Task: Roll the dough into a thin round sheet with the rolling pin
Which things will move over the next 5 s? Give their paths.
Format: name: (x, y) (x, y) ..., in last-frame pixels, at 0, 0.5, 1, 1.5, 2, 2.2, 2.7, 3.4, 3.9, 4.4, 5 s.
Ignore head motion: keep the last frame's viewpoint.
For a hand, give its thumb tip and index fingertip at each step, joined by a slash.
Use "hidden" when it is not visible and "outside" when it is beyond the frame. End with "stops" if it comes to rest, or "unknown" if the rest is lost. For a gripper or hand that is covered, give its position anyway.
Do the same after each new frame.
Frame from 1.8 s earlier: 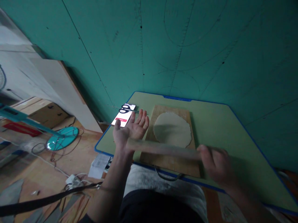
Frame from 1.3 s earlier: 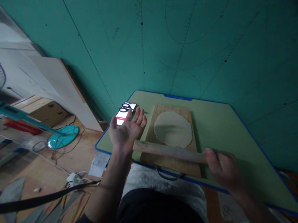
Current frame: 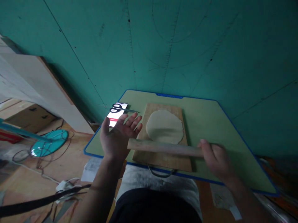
wooden rolling pin: (173, 149) (180, 137) (183, 135) (183, 134) (174, 138) (168, 134) (148, 128) (139, 132) (143, 145) (147, 150) (134, 118)
left hand: (107, 115)/(125, 117) (128, 135)/(133, 134) (132, 155)/(136, 145) (132, 138)/(134, 135) (138, 136)/(138, 125) (141, 132)/(140, 129) (126, 129)/(125, 133) (122, 136)/(120, 142) (125, 155)/(124, 156) (131, 160)/(129, 162) (122, 134)/(123, 143)
right hand: (200, 138)/(197, 151) (201, 133)/(200, 147) (202, 131)/(205, 148) (204, 132)/(203, 145) (196, 132)/(196, 147) (190, 127)/(191, 140) (168, 117)/(168, 117) (147, 112)/(146, 110) (154, 128)/(151, 118) (163, 143)/(159, 131) (163, 132)/(157, 127)

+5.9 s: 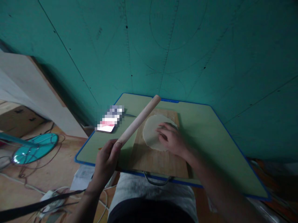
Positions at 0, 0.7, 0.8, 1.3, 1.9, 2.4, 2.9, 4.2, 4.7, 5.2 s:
right hand: (159, 134)/(153, 131) (154, 138)/(150, 131) (154, 137)/(150, 131) (154, 138)/(150, 134) (153, 138)/(151, 132) (159, 134)/(158, 127) (157, 136)/(153, 135) (163, 135)/(156, 134) (247, 152)/(247, 156) (296, 191)/(282, 180)

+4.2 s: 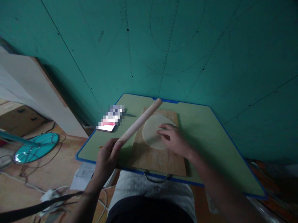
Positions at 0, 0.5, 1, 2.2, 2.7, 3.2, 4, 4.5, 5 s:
wooden rolling pin: (135, 127) (132, 127) (133, 127) (134, 126) (133, 127) (133, 128) (134, 127) (153, 140) (206, 160)
left hand: (120, 142)/(121, 146) (119, 142)/(120, 146) (120, 142)/(120, 146) (120, 142)/(120, 146) (119, 142)/(120, 146) (120, 142)/(120, 145) (119, 143)/(120, 146) (132, 153)/(132, 152) (179, 174)/(169, 165)
right hand: (162, 135)/(155, 134) (242, 150)/(243, 155) (289, 188)/(277, 179) (166, 137)/(162, 134) (278, 173)/(268, 174) (278, 180)/(263, 175) (183, 163)/(177, 156) unknown

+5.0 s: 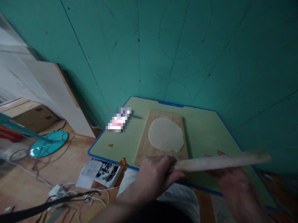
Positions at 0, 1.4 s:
wooden rolling pin: (212, 163) (230, 173)
left hand: (185, 175)/(175, 167) (134, 136)/(138, 132)
right hand: (226, 169)/(216, 158) (234, 166)/(230, 164)

